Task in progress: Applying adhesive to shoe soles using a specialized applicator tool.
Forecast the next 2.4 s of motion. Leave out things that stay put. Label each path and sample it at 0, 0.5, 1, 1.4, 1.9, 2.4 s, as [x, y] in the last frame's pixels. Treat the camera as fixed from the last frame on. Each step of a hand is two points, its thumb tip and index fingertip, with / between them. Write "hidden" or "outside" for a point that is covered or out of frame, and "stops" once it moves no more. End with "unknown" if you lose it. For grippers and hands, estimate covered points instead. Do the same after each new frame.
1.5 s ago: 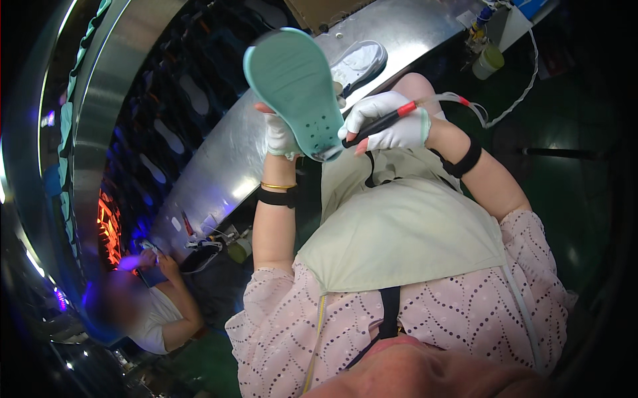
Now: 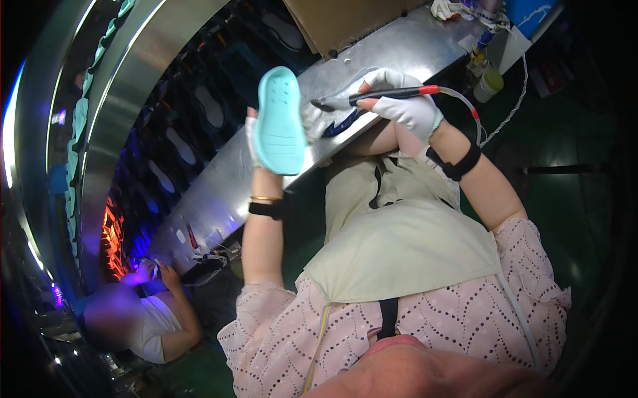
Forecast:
turquoise shoe sole: [280, 121] [337, 142] [316, 128] [304, 123] [311, 103] [313, 99]
black and red adhesive applicator brush: [379, 96] [360, 117] [366, 135] [369, 152] [370, 152] [372, 138]
left hand: [248, 108]/[288, 95] [299, 127]/[332, 109] [287, 127]/[310, 99] [268, 124]/[298, 96] [281, 126]/[310, 96] [269, 124]/[307, 95]
right hand: [365, 106]/[363, 93] [339, 123]/[335, 111] [350, 147]/[345, 136] [349, 164]/[346, 155] [347, 160]/[347, 152] [350, 148]/[349, 142]

